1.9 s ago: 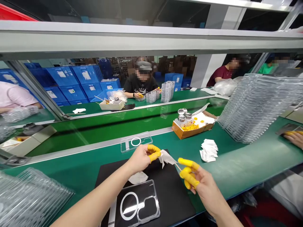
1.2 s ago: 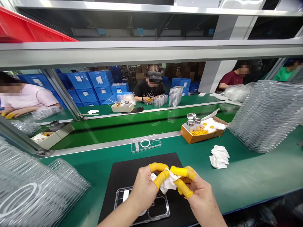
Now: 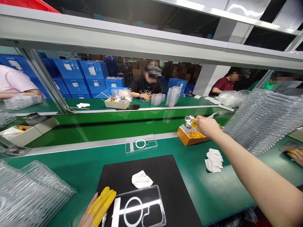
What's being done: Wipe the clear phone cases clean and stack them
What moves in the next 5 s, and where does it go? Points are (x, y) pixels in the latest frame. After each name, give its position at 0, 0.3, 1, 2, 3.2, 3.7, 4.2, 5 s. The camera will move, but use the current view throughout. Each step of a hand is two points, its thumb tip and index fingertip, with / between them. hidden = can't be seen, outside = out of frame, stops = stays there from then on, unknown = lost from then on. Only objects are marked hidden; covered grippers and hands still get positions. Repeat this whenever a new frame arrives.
clear phone case with white ring: (137, 211) (137, 210) (140, 212) (139, 212) (141, 212) (135, 183) outside outside
white wiping cloth: (142, 180) (142, 180) (142, 180) (142, 180) (141, 182) (191, 124) (179, 144) outside
crumpled white cloth: (194, 121) (183, 128) outside outside (184, 166) stops
thin wooden stick: (205, 125) (196, 131) (159, 218) (159, 214) (195, 176) stops
right hand: (199, 125)/(196, 126) (190, 131)/(191, 133) (152, 223)/outside (152, 226)/outside (141, 177)/(140, 180) (195, 121)/(196, 123) (184, 147)/(181, 143) outside

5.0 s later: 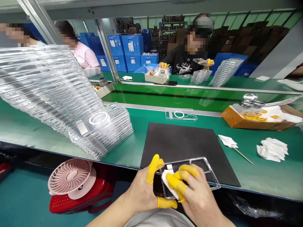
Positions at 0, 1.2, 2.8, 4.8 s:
clear phone case with white ring: (189, 177) (190, 190) (206, 209) (185, 191)
white wiping cloth: (169, 182) (236, 178) (195, 215) (203, 189)
left hand: (175, 203)/(165, 164) (171, 208)/(164, 173) outside/(176, 185) (162, 181)/(183, 206)
right hand: (177, 189)/(165, 184) (238, 179)/(237, 174) (208, 208)/(192, 204) (214, 201)/(208, 196)

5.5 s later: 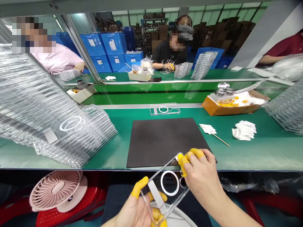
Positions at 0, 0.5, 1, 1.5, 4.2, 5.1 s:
clear phone case with white ring: (169, 185) (180, 190) (184, 212) (189, 218) (175, 183) (175, 169)
white wiping cloth: (178, 158) (262, 182) (231, 168) (181, 208) (221, 172) (222, 89)
left hand: (146, 179)/(171, 194) (155, 221)/(145, 172) outside/(154, 181) outside/(165, 194) (159, 215)/(140, 163) unknown
right hand: (183, 161)/(176, 164) (274, 188)/(268, 176) (238, 167)/(235, 161) (186, 200)/(178, 200) (224, 178)/(229, 171) (221, 85)/(226, 82)

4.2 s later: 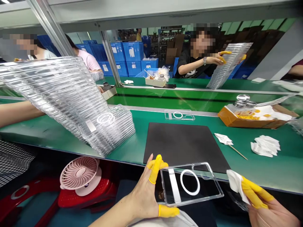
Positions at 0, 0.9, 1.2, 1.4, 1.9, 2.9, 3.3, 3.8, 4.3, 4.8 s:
clear phone case with white ring: (191, 183) (190, 172) (190, 168) (187, 172) (190, 170) (186, 189) (185, 190) (185, 189) (187, 188) (188, 189)
white wiping cloth: (236, 184) (241, 101) (223, 114) (183, 161) (165, 177) (208, 168) (215, 191) (225, 184) (226, 204) (211, 182)
right hand: (240, 191)/(246, 185) (240, 97)/(246, 95) (223, 122)/(223, 123) (197, 163)/(191, 159) (176, 182)/(165, 176) (214, 174)/(210, 170) (226, 202)/(220, 196) (229, 192)/(225, 187) (234, 212)/(231, 208) (223, 192)/(220, 193)

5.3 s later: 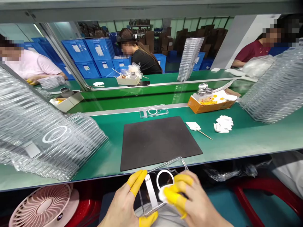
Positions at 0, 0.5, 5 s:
white wiping cloth: (164, 194) (184, 182) (189, 118)
right hand: (180, 192)/(171, 190) (194, 188)/(186, 187) (196, 118)/(194, 115)

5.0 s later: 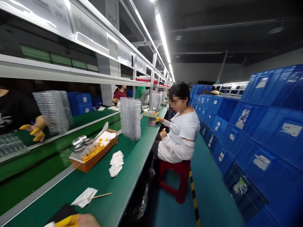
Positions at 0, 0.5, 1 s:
white wiping cloth: (50, 224) (80, 159) (71, 165)
right hand: (63, 214)/(64, 204) (75, 160)/(82, 156) (78, 167)/(82, 164)

